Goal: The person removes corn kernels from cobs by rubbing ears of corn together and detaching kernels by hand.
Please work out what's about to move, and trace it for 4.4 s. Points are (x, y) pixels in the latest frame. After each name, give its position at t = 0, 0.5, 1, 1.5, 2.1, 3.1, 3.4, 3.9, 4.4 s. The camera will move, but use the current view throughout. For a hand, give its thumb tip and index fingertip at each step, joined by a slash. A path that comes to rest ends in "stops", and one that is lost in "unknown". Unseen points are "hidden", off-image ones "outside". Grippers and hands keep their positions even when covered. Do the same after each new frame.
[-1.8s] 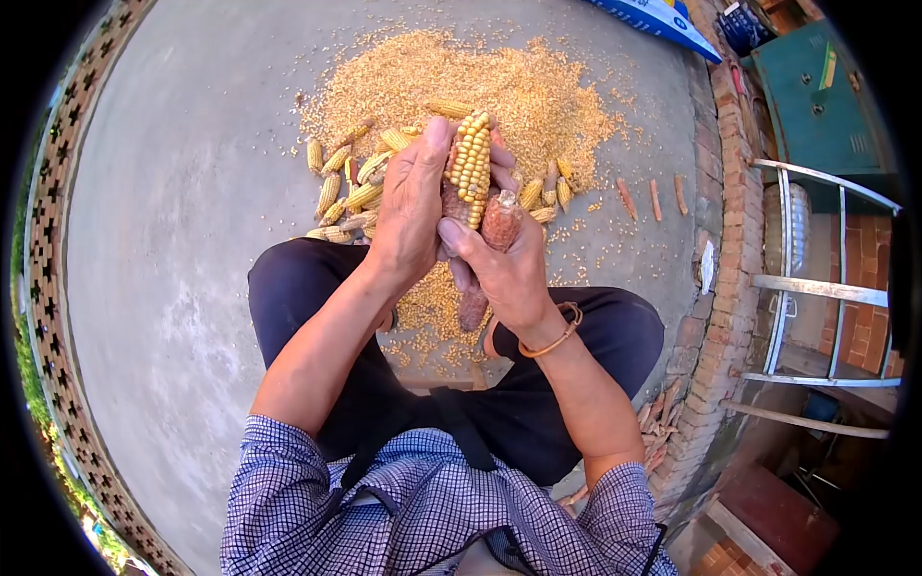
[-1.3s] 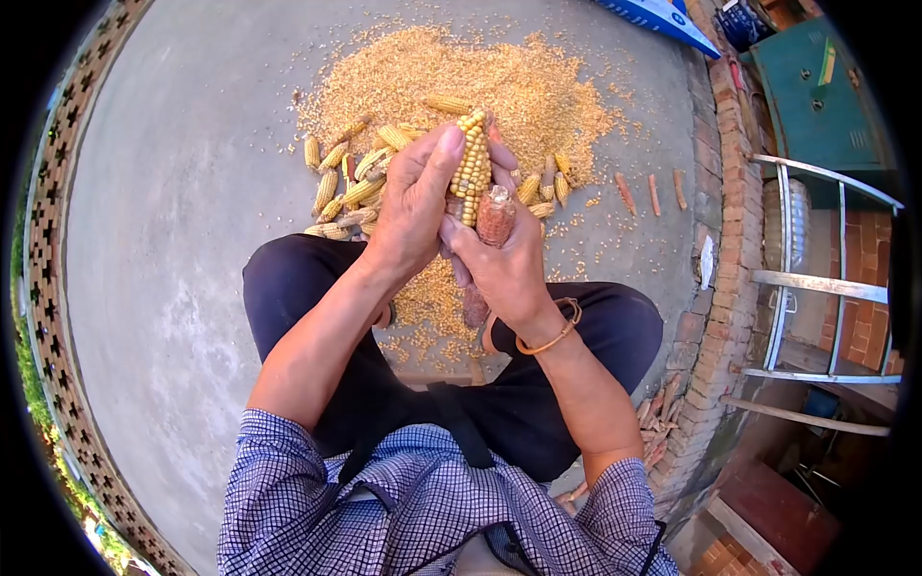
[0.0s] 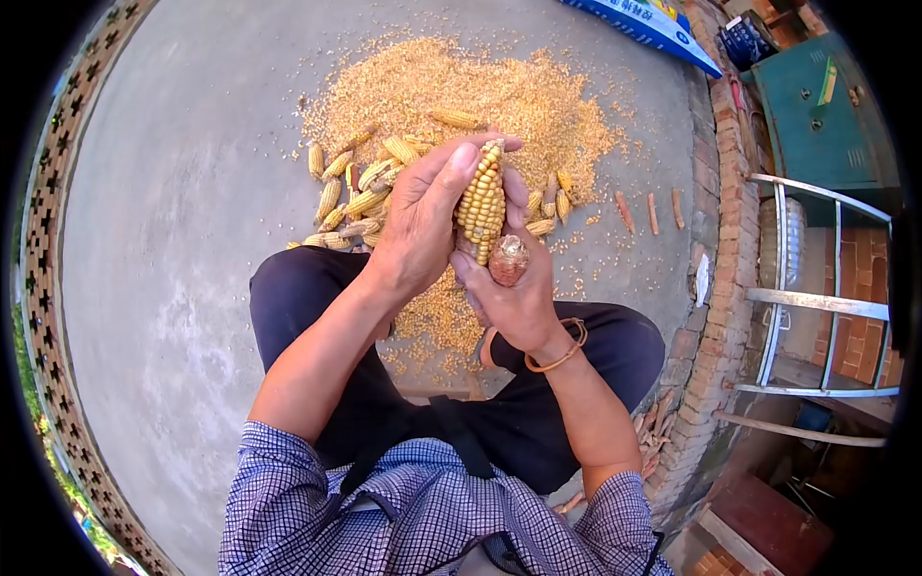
bare reddish corn cob: (503, 274) (506, 274) (498, 273) (495, 271) (486, 274) (484, 272) (497, 271) (504, 271) (494, 270)
left hand: (469, 143)/(517, 144) (455, 134)/(513, 143) (465, 156)/(505, 152) (462, 142)/(505, 151) (460, 144)/(502, 156) (453, 151)/(500, 149) (455, 149)/(500, 141) (451, 145)/(495, 137) (457, 158)/(493, 145)

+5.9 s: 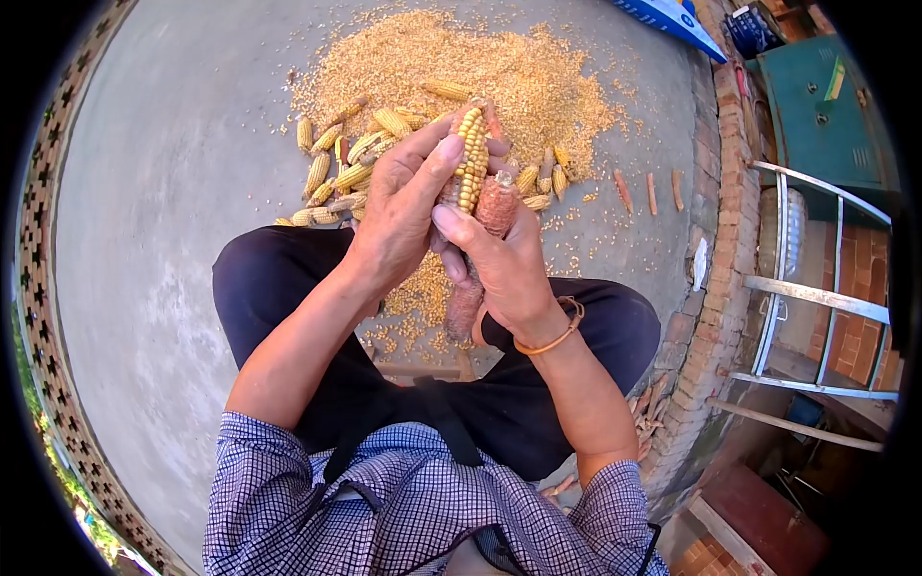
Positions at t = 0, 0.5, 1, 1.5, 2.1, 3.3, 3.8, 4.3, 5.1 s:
bare reddish corn cob: (484, 245) (491, 250) (490, 244) (474, 238) (461, 240) (483, 245) (500, 243) (496, 238) (481, 239)
left hand: (458, 133)/(483, 117) (468, 146)/(484, 116) (448, 123)/(482, 110) (443, 136)/(477, 111) (439, 124)/(475, 120) (438, 127)/(473, 114) (476, 162)/(488, 113) (470, 173)/(481, 112) (444, 150)/(462, 106)
right hand: (443, 209)/(440, 193) (453, 213)/(450, 223) (445, 219)/(445, 222) (433, 230)/(437, 214) (423, 236)/(434, 198) (435, 230)/(440, 227) (451, 217)/(452, 216) (442, 213)/(449, 183) (432, 231)/(439, 193)

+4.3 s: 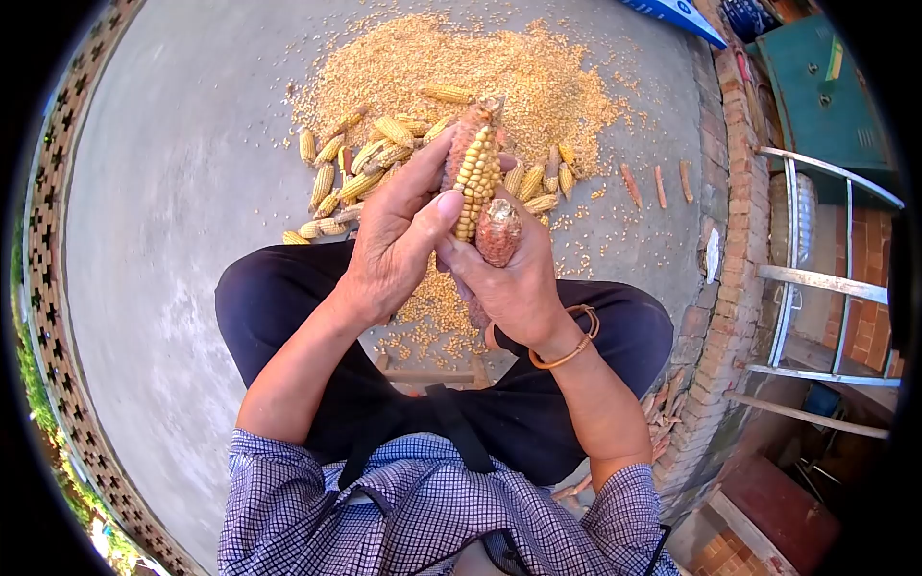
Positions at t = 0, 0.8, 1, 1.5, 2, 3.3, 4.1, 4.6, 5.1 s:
partly shelled yellow corn ear: (474, 168) (457, 172) (460, 176) (457, 178) (448, 184) (446, 189) (453, 181) (448, 185) (457, 178)
bare reddish corn cob: (493, 251) (479, 251) (477, 252) (476, 248) (454, 253) (453, 256) (488, 257) stops
left hand: (460, 188)/(470, 121) (434, 164)/(451, 116) (435, 166)/(455, 116) (428, 148)/(458, 133) (424, 156)/(447, 138) (425, 159)/(458, 143) (427, 161)/(466, 130) (443, 180)/(470, 146) (419, 148)/(446, 132)
right hand: (436, 228)/(443, 197) (429, 246)/(434, 207) (432, 240)/(441, 189) (435, 244)/(445, 199) (426, 256)/(436, 196) (429, 256)/(441, 201) (434, 248)/(440, 247) (429, 250)/(438, 248) (436, 241)/(445, 242)

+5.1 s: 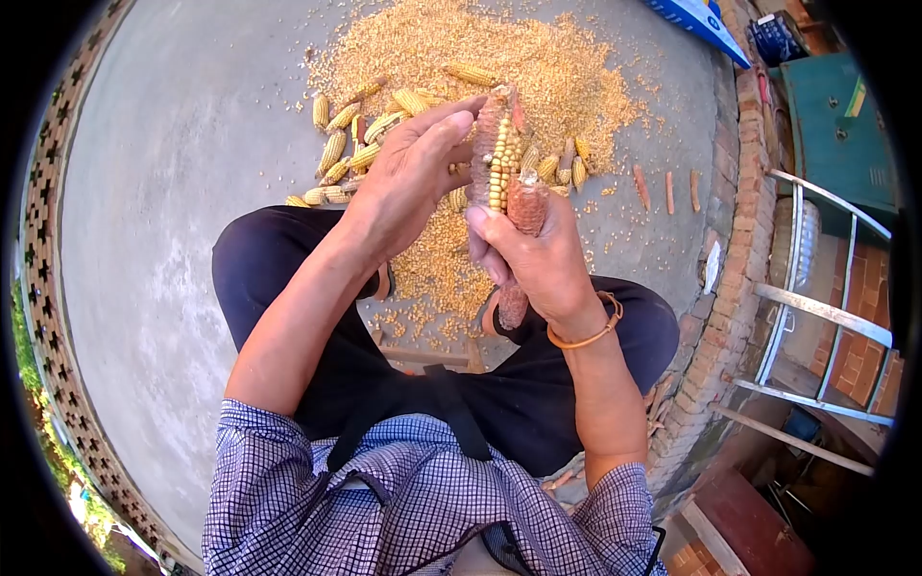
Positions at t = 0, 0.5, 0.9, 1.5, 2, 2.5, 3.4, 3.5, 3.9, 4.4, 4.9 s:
bare reddish corn cob: (523, 236) (523, 228) (531, 228) (524, 215) (523, 213) (520, 209) (529, 210) (535, 216) (534, 217) (543, 222) (534, 212)
left hand: (461, 116)/(485, 105) (488, 136)/(510, 117) (486, 139)/(510, 119) (476, 157)/(504, 120) (487, 165)/(522, 131) (483, 170)/(535, 148) (483, 155)/(532, 137) (481, 147)/(530, 130) (485, 155)/(525, 128) (480, 145)/(532, 131) (494, 162)/(526, 134)
right hand: (468, 212)/(476, 215) (470, 198)/(477, 202) (476, 205)/(483, 189) (474, 203)/(493, 159) (470, 198)/(498, 154) (475, 202)/(508, 160) (481, 200)/(504, 167) (480, 200)/(502, 171) (478, 197)/(493, 177) (488, 195)/(496, 187) (477, 195)/(495, 162)

